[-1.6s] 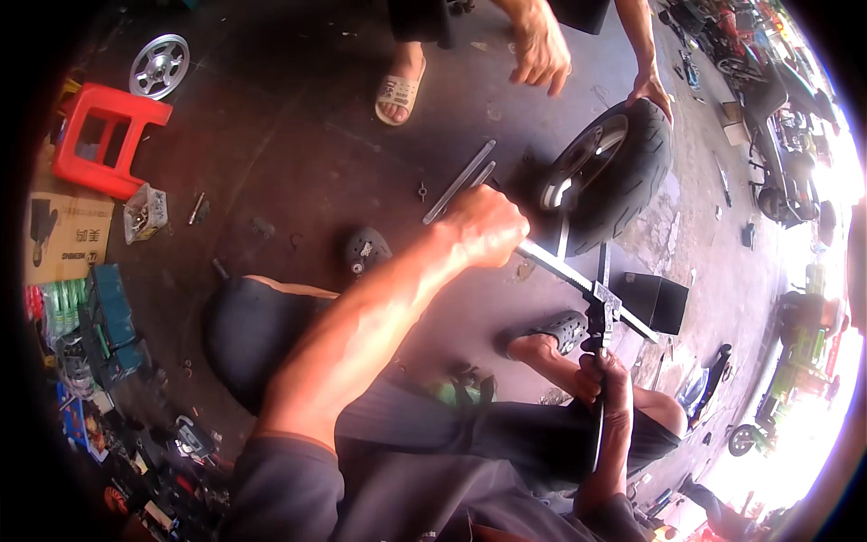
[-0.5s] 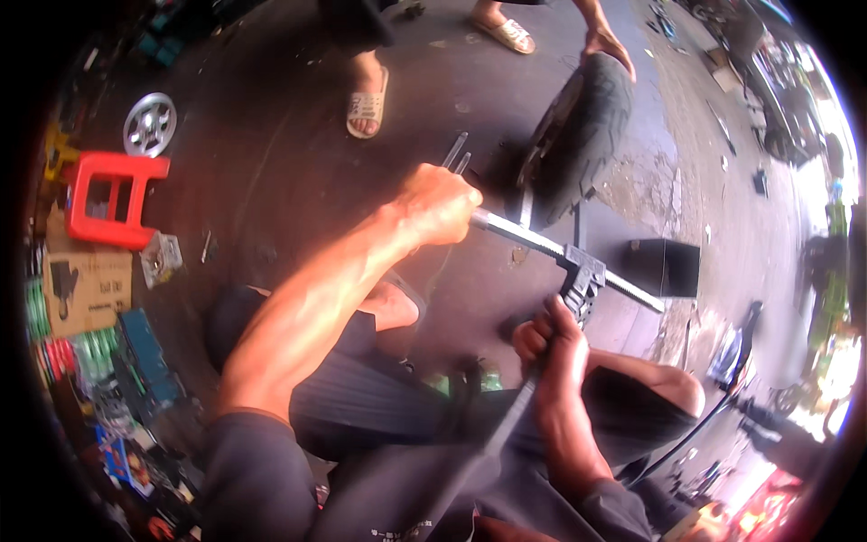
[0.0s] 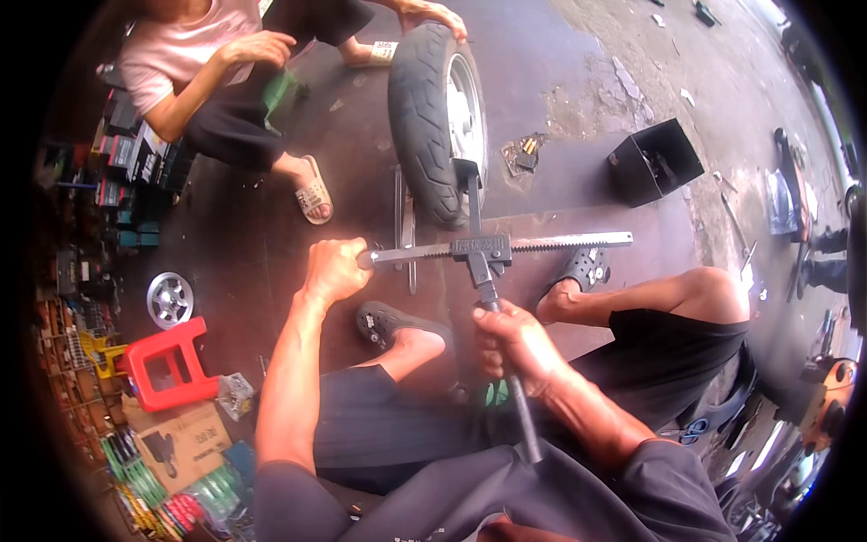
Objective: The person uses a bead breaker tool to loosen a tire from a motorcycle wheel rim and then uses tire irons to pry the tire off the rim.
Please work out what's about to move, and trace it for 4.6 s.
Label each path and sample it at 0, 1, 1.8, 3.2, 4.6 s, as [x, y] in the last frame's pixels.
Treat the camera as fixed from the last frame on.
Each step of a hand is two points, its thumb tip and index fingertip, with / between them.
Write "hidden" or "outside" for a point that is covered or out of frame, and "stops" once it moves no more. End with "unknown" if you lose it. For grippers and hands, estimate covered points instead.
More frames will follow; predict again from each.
metal ratchet bead breaker tool: [480, 257] [482, 248] [492, 237] [480, 234] [465, 246]
left hand: [367, 261]/[361, 256] [376, 263]/[370, 259] [387, 259]/[379, 257] [392, 257]/[384, 253] [374, 259]/[368, 257]
right hand: [477, 308]/[483, 317] [477, 300]/[488, 310] [486, 282]/[495, 294] [445, 258]/[448, 264] [480, 302]/[490, 309]

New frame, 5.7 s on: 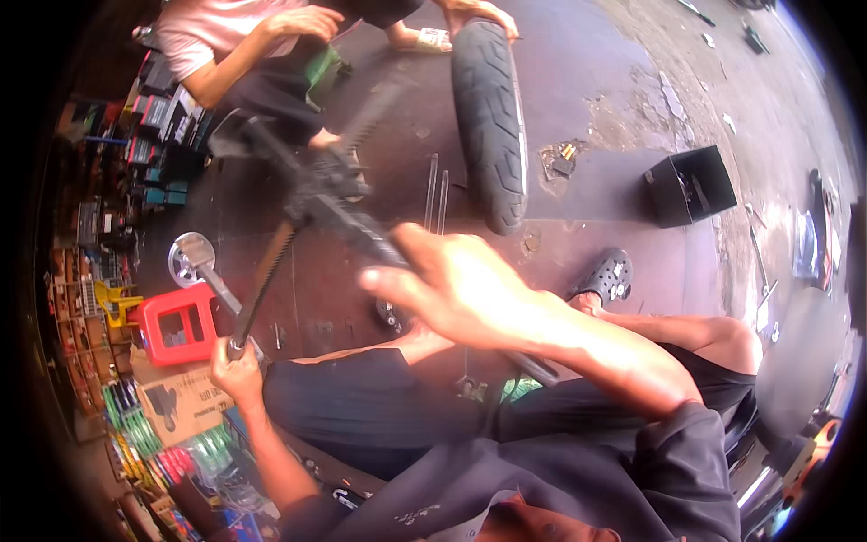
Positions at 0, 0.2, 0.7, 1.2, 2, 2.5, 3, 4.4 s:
metal ratchet bead breaker tool: [314, 192] [246, 241] [321, 318] [356, 320] stops
motorcycle wheel with black tire: [490, 125] [490, 125] [523, 121] [567, 148] [542, 209] [546, 212] [535, 222] [546, 209]
left hand: [250, 337]/[244, 341] [255, 377]/[252, 384] [381, 419]/[379, 427] [368, 404]/[366, 411] [240, 215]/[236, 207] [575, 278]/[570, 296] [573, 277]/[571, 290] [590, 155]/[583, 145]
right hand: [378, 290]/[420, 274] [391, 173]/[441, 120] [529, 133]/[593, 88] [603, 162]/[637, 163] [570, 277]/[583, 289] [595, 258]/[607, 264] [584, 269]/[607, 279] [608, 198]/[626, 200]

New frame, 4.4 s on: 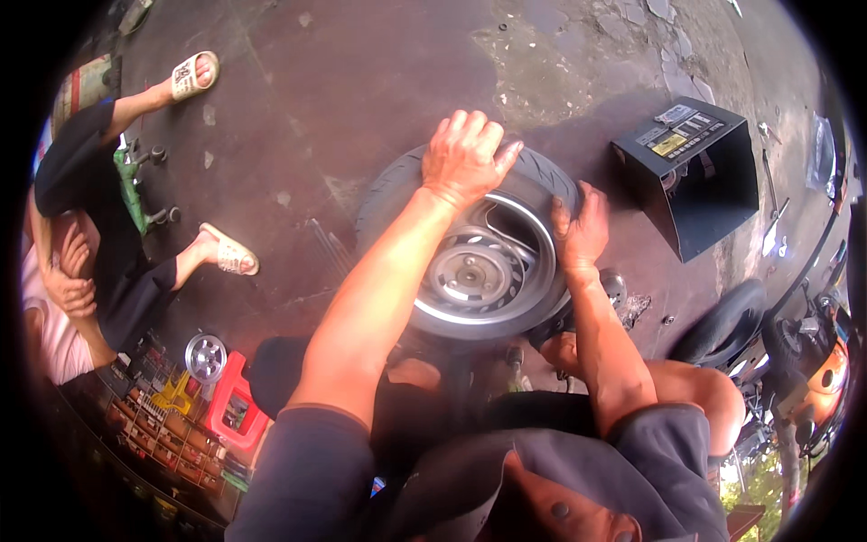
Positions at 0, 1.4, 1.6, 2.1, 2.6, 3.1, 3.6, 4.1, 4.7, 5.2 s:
motorcycle wheel with black tire: [469, 251] [476, 246] [470, 247] [435, 354] [459, 258] [468, 253] [466, 258] stops
left hand: [511, 148]/[495, 133] [385, 253]/[368, 251] [363, 249]/[368, 245] [263, 381]/[263, 344] [370, 301]/[355, 279] [362, 279]/[374, 278] [368, 284]/[375, 284] [368, 294]/[378, 293] [362, 205]/[350, 207] [371, 182]/[361, 191]
right hand: [553, 196]/[581, 183] [587, 187]/[603, 176] [581, 174]/[589, 168] [698, 264]/[650, 214] [584, 238]/[584, 212] [587, 237]/[587, 238] [593, 246]/[593, 242] [587, 252]/[589, 246] [585, 243]/[586, 242] [585, 246]/[593, 245]

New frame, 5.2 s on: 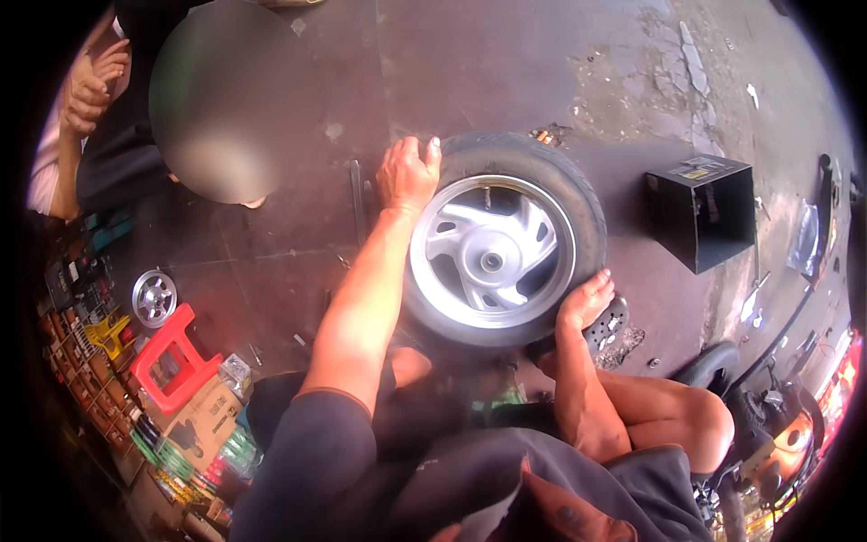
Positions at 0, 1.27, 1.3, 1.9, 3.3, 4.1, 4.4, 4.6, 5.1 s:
motorcycle wheel with black tire: [496, 244] [488, 239] [490, 240] [489, 236] [469, 234] [465, 233] [466, 233] stops
left hand: [439, 138]/[421, 146] [441, 183]/[399, 160] [446, 177]/[404, 152] [457, 169]/[422, 143] [377, 245]/[359, 247] [372, 244]/[356, 250] [377, 238]/[361, 245] [373, 235]/[362, 236] [389, 233]/[362, 231]
right hand: [608, 263]/[610, 269] [525, 169]/[550, 126] [525, 167]/[551, 126] [525, 165]/[552, 133] [567, 189]/[587, 192] [566, 189]/[582, 191] [567, 185]/[583, 188] [569, 178]/[586, 180] [569, 273]/[571, 276]

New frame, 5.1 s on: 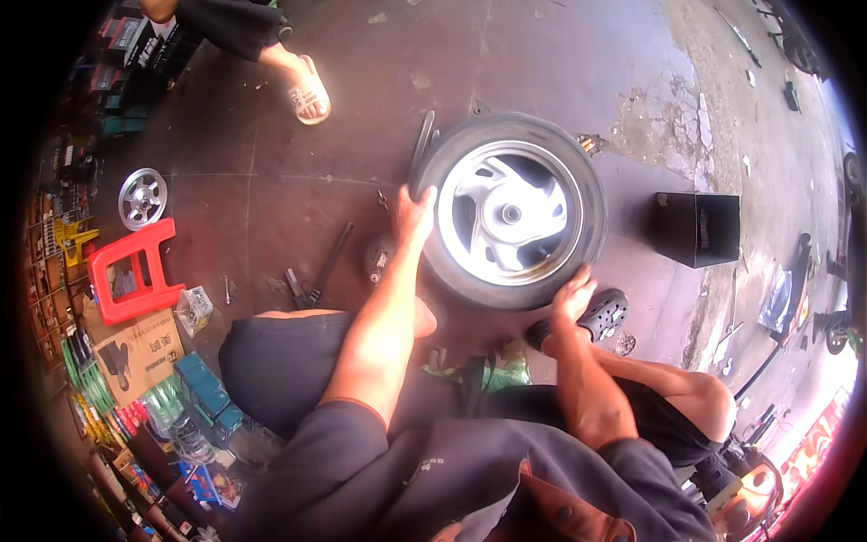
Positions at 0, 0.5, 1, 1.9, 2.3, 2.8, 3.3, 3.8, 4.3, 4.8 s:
motorcycle wheel with black tire: [509, 211] [517, 218] [519, 214] [512, 193] [509, 199] [507, 202] [512, 224] [516, 226] [516, 218] [505, 227]
left hand: [437, 185]/[405, 183] [426, 215]/[412, 222] [439, 207]/[422, 205] [530, 293]/[552, 277] [510, 268]/[499, 238] [413, 192]/[403, 196] [437, 186]/[410, 191] [503, 133]/[479, 131] [500, 139]/[484, 130] [413, 185]/[409, 198]
right hand: [586, 262]/[581, 273] [596, 210]/[622, 217] [599, 215]/[608, 232] [603, 215]/[595, 215] [589, 230]/[580, 229] [609, 230]/[604, 239] [597, 228]/[611, 238] [548, 159]/[571, 148] [542, 167]/[565, 149] [548, 162]/[570, 146]

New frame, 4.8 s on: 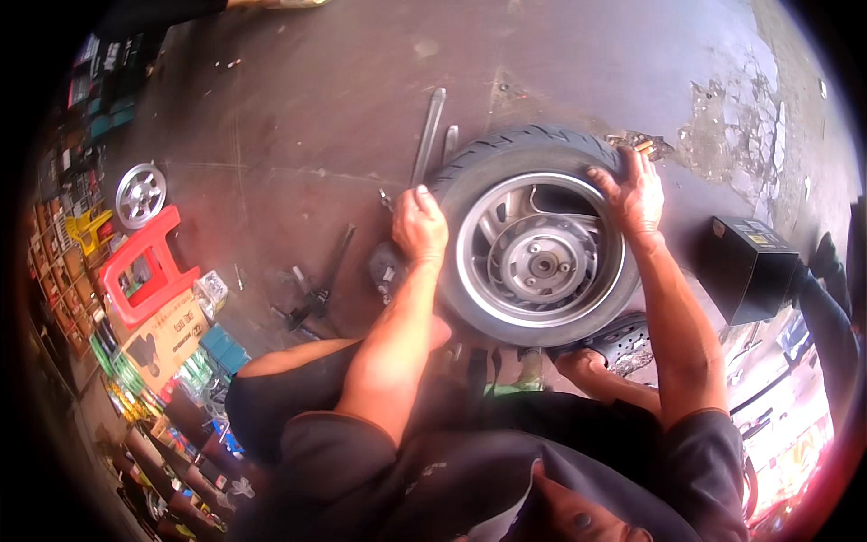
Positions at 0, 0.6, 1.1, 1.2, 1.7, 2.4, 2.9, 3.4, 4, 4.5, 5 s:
long flat steel tire iron: [425, 144] [437, 149] [367, 164] [368, 195] [389, 269] [398, 235] [403, 260] [397, 246] [398, 274] [423, 302] [460, 339]
left hand: [429, 181]/[425, 192] [432, 189]/[415, 179] [357, 190]/[349, 186] [356, 229]/[347, 216] [369, 278]/[370, 290] [373, 230]/[366, 239] [390, 272]/[400, 267] [376, 254]/[382, 260] [351, 274]/[353, 283] [387, 297]/[388, 308] [452, 321]/[443, 334]
right hand: [597, 169]/[627, 147] [604, 165]/[632, 146] [603, 160]/[631, 143] [605, 158]/[631, 140] [605, 160]/[632, 142] [602, 161]/[633, 143] [485, 178]/[503, 119] [490, 176]/[506, 118] [612, 209]/[640, 208] [616, 225]/[646, 228] [615, 222]/[648, 226]

